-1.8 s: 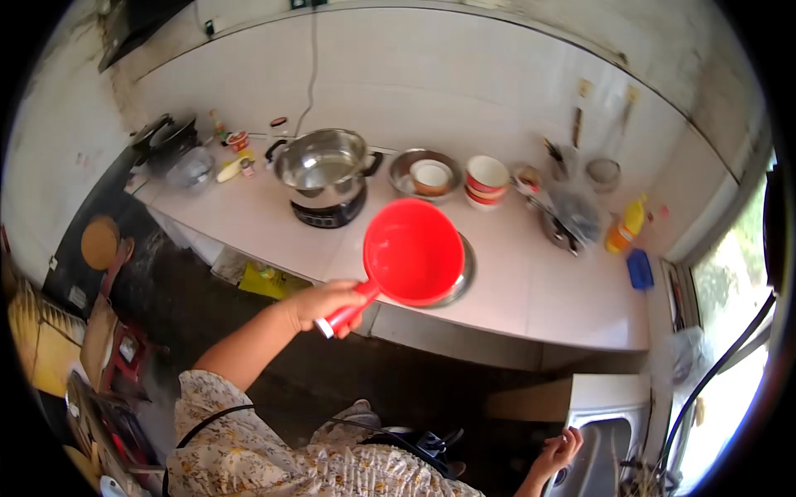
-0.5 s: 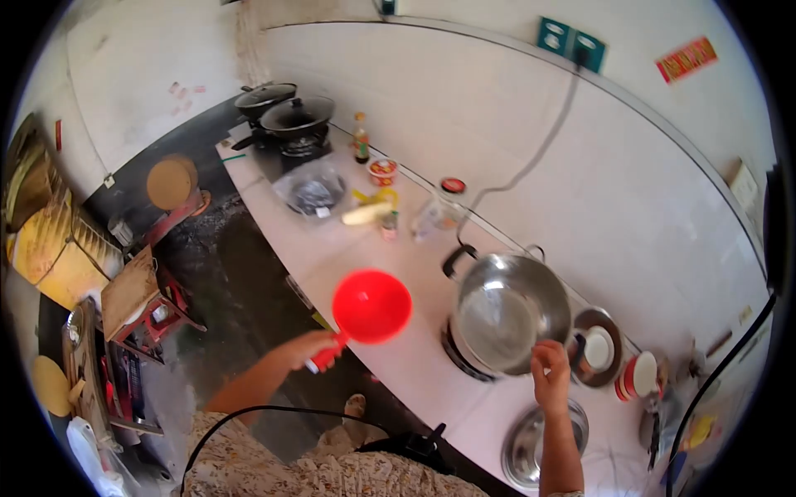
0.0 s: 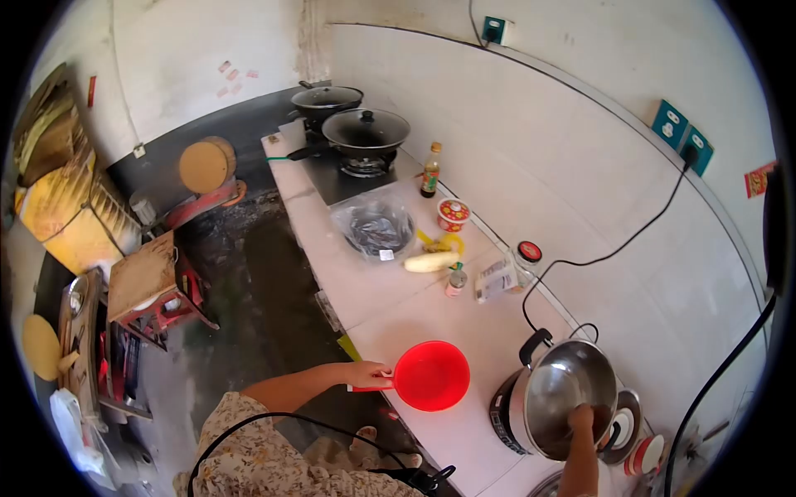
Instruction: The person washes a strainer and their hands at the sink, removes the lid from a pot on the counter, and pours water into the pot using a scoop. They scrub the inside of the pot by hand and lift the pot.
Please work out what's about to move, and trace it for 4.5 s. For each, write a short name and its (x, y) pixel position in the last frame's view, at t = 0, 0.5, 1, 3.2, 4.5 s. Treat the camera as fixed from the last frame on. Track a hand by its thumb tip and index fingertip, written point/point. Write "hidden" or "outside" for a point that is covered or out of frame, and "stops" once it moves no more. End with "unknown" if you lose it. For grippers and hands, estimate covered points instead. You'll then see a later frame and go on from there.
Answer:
left hand: (388, 384)/(390, 376) (492, 335)/(492, 336) (552, 325)/(538, 337) unknown
right hand: (561, 414)/(567, 411) (555, 392)/(543, 395) (549, 351)/(566, 337) unknown

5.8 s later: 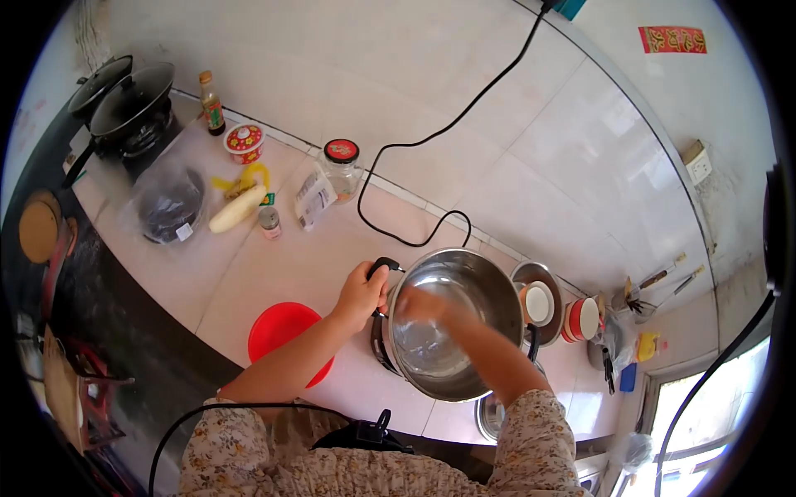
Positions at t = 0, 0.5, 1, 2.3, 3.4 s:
steel electric pot with black handles and base: (453, 324) (445, 336) (433, 331) (434, 331) (418, 322)
right hand: (410, 312)/(411, 312) (429, 295)/(433, 299) (425, 300)/(423, 308) (410, 299)/(408, 307) (411, 294)/(410, 301)

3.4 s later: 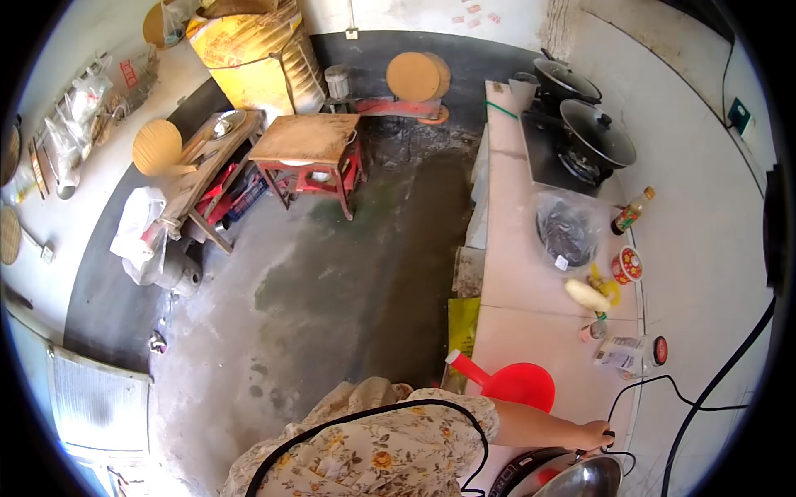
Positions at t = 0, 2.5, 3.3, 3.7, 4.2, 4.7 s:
steel electric pot with black handles and base: (570, 480) hidden (596, 443) (599, 433) (599, 425) (586, 416)

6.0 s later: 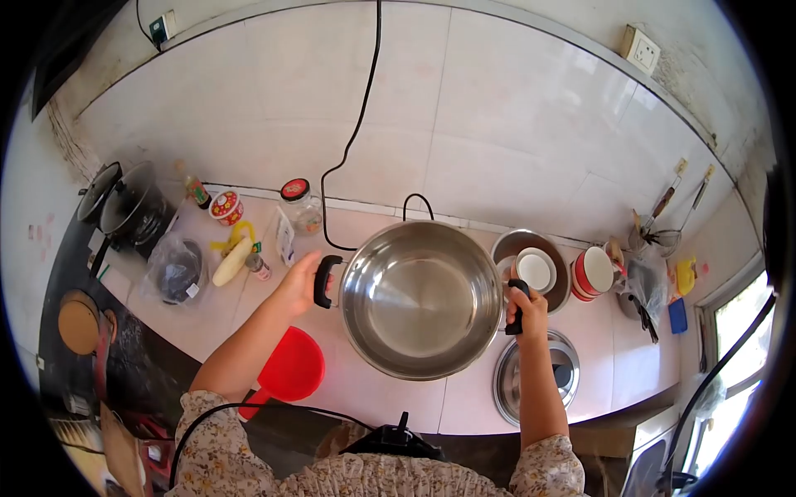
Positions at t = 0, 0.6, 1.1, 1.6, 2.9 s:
right hand: (514, 289)/(513, 295) (509, 277)/(505, 281) (454, 362)/(457, 356) (438, 351)/(433, 351) (444, 345)/(433, 344)

